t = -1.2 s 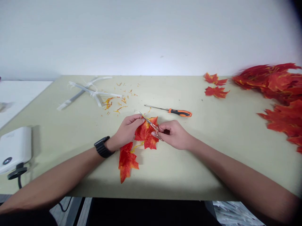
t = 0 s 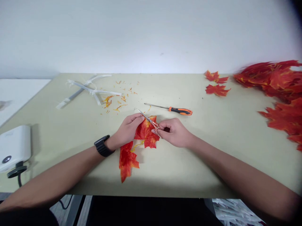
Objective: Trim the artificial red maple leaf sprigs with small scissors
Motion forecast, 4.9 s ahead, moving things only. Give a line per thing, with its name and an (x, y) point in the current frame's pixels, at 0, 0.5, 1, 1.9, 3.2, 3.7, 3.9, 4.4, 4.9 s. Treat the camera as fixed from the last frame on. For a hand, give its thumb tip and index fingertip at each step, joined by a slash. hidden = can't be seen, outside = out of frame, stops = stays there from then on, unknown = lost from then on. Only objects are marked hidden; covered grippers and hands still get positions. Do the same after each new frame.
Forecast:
small rose-gold scissors: (152, 123) (159, 115) (161, 113) (162, 111) (170, 106) (168, 109) (168, 110) (169, 109) (166, 106)
red artificial maple leaf sprig: (140, 139) (143, 137) (144, 137) (145, 136) (145, 136) (143, 136) (140, 136) (140, 137) (139, 134)
left hand: (146, 116)/(141, 125) (146, 115)/(141, 125) (147, 115)/(141, 125) (150, 120)/(148, 120) (151, 124)/(151, 126) (146, 121)/(149, 126) (145, 118)/(146, 125) (151, 121)/(149, 125) (147, 119)/(145, 123)
right hand: (155, 131)/(167, 135) (156, 120)/(171, 128) (158, 119)/(170, 128) (157, 121)/(161, 129) (160, 117)/(160, 123) (156, 121)/(155, 125) (155, 123)/(156, 126) (156, 121)/(156, 124) (162, 113)/(173, 123)

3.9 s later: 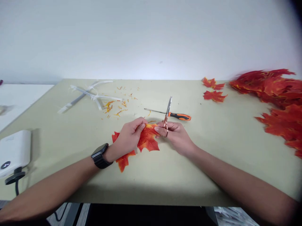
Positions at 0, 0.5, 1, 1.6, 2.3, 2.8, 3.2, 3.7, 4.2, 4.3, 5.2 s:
small rose-gold scissors: (167, 116) (168, 115) (165, 112) (153, 125) stops
red artificial maple leaf sprig: (140, 141) (141, 142) (139, 139) (134, 128) (131, 129) stops
left hand: (145, 124)/(146, 130) (151, 126)/(149, 130) (147, 124)/(145, 128) (139, 121)/(139, 123) (137, 123)/(138, 125) (138, 123)/(139, 125) (139, 124)/(140, 125) (140, 125)/(142, 126) (142, 126)/(142, 127) (143, 126)/(143, 127) (140, 125)/(142, 127)
right hand: (155, 128)/(156, 131) (156, 126)/(156, 129) (162, 119)/(172, 129) (157, 132)/(170, 136) (157, 134)/(169, 138) (160, 136)/(170, 141) (159, 135)/(170, 141) (160, 137)/(170, 142) (158, 136)/(170, 142) (159, 137)/(170, 142) (158, 135)/(170, 138)

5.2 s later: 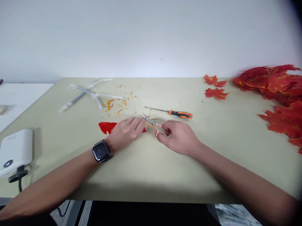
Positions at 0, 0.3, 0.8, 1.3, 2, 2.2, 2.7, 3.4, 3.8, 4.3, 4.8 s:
small rose-gold scissors: (154, 124) (155, 125) (155, 126) (155, 127) (155, 127) (155, 127) (155, 127) (154, 127) (155, 127) (160, 120) (166, 112)
red artificial maple leaf sprig: (133, 129) (133, 129) (133, 129) (133, 130) (134, 130) (134, 130) (135, 130) (135, 130) (135, 130) (138, 131) (141, 134)
left hand: (141, 124)/(143, 125) (142, 123)/(142, 126) (144, 125)/(143, 125) (144, 125)/(143, 125) (146, 126)/(144, 125) (145, 127)/(144, 125) (146, 127)/(145, 126) (146, 127)/(145, 127) (145, 127)/(145, 127) (143, 122)/(143, 123) (148, 122)/(145, 123)
right hand: (159, 133)/(171, 136) (160, 133)/(171, 137) (161, 135)/(173, 139) (159, 134)/(173, 138) (159, 135)/(173, 140) (159, 135)/(173, 140) (159, 135)/(174, 140) (158, 135)/(173, 140) (157, 134)/(172, 141) (161, 126)/(174, 134) (162, 119)/(169, 128)

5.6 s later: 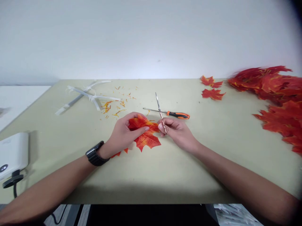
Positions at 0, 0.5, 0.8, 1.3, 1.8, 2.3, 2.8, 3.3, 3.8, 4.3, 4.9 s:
small rose-gold scissors: (161, 115) (159, 117) (161, 116) (163, 115) (162, 116) (162, 115) (160, 116) (159, 117) (158, 117) (164, 113) (166, 123)
red artificial maple leaf sprig: (143, 135) (145, 139) (146, 138) (147, 140) (146, 138) (148, 145) (147, 145) (148, 144) (147, 142) (146, 142) (145, 140)
left hand: (149, 128)/(146, 121) (152, 130)/(149, 119) (151, 132)/(145, 111) (151, 133)/(154, 125) (150, 131)/(153, 130) (153, 132)/(153, 135) (151, 131)/(150, 132) (152, 132)/(152, 131) (153, 132)/(152, 132) (150, 128)/(149, 129) (149, 125)/(149, 127)
right hand: (157, 125)/(159, 131) (156, 126)/(158, 133) (156, 127)/(156, 131) (156, 127)/(154, 130) (155, 126)/(156, 132) (155, 126)/(157, 132) (154, 128)/(157, 133) (154, 129)/(158, 132) (153, 129)/(155, 130) (156, 125)/(165, 129) (162, 135)/(176, 135)

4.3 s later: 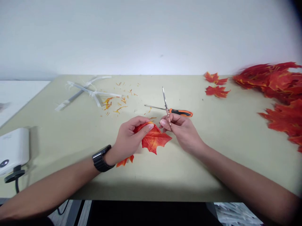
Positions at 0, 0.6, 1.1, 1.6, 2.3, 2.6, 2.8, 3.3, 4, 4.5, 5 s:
small rose-gold scissors: (167, 110) (169, 120) (165, 128) (164, 130) (164, 132) (163, 132) (163, 131) (163, 132) (164, 128) (170, 122) (173, 121)
red artificial maple leaf sprig: (148, 139) (147, 138) (148, 142) (147, 145) (147, 147) (148, 146) (148, 146) (148, 146) (148, 146) (152, 143) (154, 144)
left hand: (153, 125)/(152, 126) (152, 122)/(151, 124) (155, 126)/(154, 131) (156, 128)/(156, 133) (158, 130)/(158, 134) (158, 130)/(158, 134) (158, 130)/(158, 134) (158, 130)/(157, 134) (157, 129)/(154, 134) (158, 134)/(156, 123) (158, 137)/(156, 119)
right hand: (159, 122)/(168, 126) (165, 133)/(179, 133) (165, 140)/(181, 136) (166, 141)/(181, 137) (167, 143)/(180, 140) (169, 141)/(181, 140) (169, 142)/(181, 141) (167, 142)/(180, 141) (168, 136)/(181, 139) (167, 131)/(175, 136) (169, 137)/(178, 136)

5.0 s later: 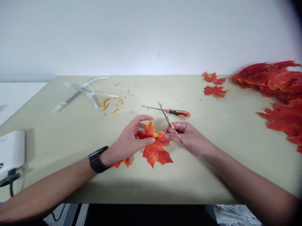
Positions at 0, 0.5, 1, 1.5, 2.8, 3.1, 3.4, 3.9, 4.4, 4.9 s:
small rose-gold scissors: (169, 122) (169, 122) (178, 116) (169, 125) (180, 114) (184, 110) (183, 110) (183, 115) (182, 117) (175, 119)
red artificial maple leaf sprig: (150, 146) (151, 150) (143, 142) (143, 143) (147, 125) (144, 122) (143, 121) (143, 121) (153, 138) (149, 141)
left hand: (155, 139)/(152, 120) (163, 158)/(162, 140) (151, 130)/(149, 126) (150, 131)/(149, 123) (147, 126)/(140, 137) (144, 123)/(141, 131) (143, 121)/(141, 128) (143, 125)/(143, 127) (152, 143)/(164, 136) (155, 134)/(154, 135)
right hand: (165, 138)/(175, 138) (163, 139)/(169, 139) (167, 131)/(170, 133) (161, 141)/(172, 141) (168, 125)/(178, 131) (173, 118)/(171, 124) (173, 118)/(170, 127) (167, 123)/(161, 128) (166, 128)/(171, 140) (161, 130)/(164, 140)

